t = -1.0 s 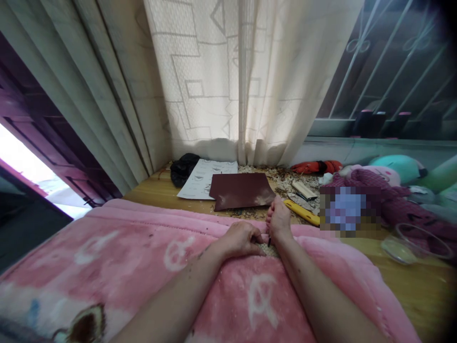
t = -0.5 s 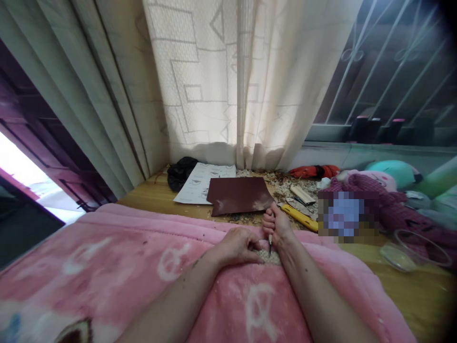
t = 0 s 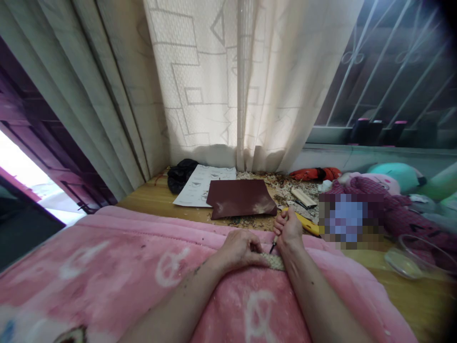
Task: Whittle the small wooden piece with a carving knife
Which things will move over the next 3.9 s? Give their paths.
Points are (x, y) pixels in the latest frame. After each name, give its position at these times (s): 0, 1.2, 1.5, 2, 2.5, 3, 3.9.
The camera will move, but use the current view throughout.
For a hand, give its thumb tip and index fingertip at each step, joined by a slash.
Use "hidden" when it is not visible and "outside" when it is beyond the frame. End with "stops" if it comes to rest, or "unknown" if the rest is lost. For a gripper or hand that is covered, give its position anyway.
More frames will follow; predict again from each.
small carved wooden piece: (271, 261) (271, 260) (269, 254) stops
right hand: (292, 207)/(285, 215) (303, 205)/(293, 214) (307, 204)/(297, 212) (301, 203)/(291, 211) (296, 203)/(287, 212) stops

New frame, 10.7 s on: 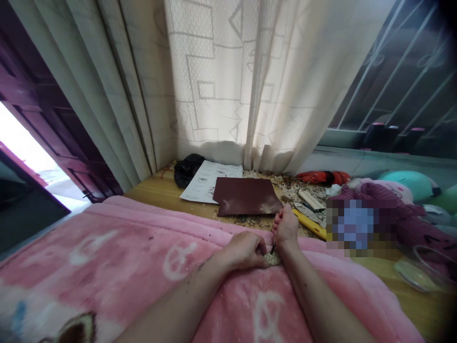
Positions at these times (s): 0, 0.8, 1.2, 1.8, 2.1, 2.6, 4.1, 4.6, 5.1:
right hand: (288, 205)/(282, 216) (272, 203)/(270, 215) (271, 205)/(270, 216) (291, 202)/(286, 214) stops

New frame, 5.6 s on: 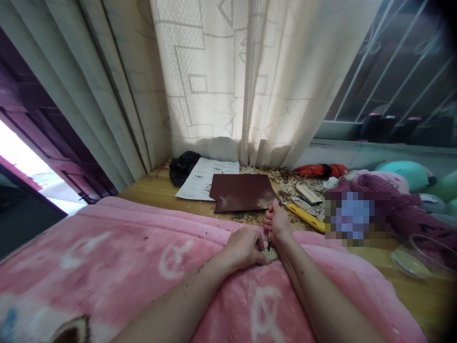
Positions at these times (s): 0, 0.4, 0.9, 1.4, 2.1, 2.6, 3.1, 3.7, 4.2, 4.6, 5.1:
wooden-handled carving knife: (269, 239) (269, 236) (272, 234) (274, 235) (272, 238) (271, 239) (269, 240) (267, 239) (267, 237) (280, 232) (282, 233)
left hand: (268, 264)/(263, 253) (268, 264)/(264, 253) (269, 264)/(263, 252) (269, 263)/(261, 251) (269, 263)/(262, 251) (269, 263)/(262, 251) (268, 263)/(263, 252) (268, 263)/(263, 255) (268, 264)/(264, 254) (268, 261)/(262, 253) (268, 253)/(266, 246)
right hand: (276, 198)/(272, 210) (272, 200)/(270, 209) (280, 198)/(275, 207) (288, 198)/(282, 209) (287, 196)/(281, 207) unknown

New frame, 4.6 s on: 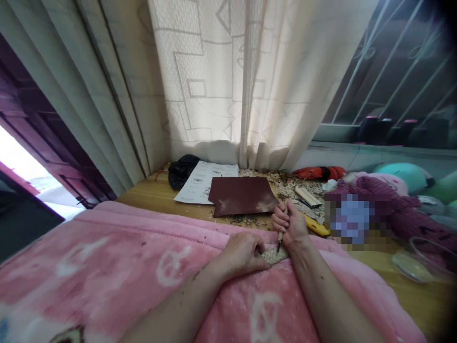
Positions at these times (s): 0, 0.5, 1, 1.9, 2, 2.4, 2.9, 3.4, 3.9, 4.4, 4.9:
left hand: (268, 266)/(261, 258) (267, 258)/(265, 250) (271, 255)/(267, 250) (265, 252)/(267, 251) (266, 255)/(267, 252) (267, 262)/(265, 254) stops
right hand: (287, 198)/(285, 210) (291, 202)/(288, 212) (293, 203)/(290, 213) (296, 204)/(291, 213) (296, 205)/(291, 213) (298, 203)/(290, 213) (297, 202)/(288, 212) (297, 201)/(287, 212) (294, 204)/(287, 216) (308, 200)/(299, 213) (300, 201)/(288, 213)

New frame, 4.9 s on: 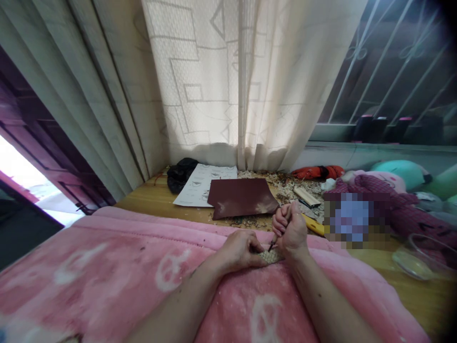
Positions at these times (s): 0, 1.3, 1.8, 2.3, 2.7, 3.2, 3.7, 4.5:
right hand: (297, 201)/(287, 214) (282, 201)/(272, 212) (284, 201)/(274, 213) (276, 202)/(271, 214) (271, 200)/(266, 214) (284, 203)/(277, 214) (276, 202)/(268, 214) (286, 202)/(276, 214)

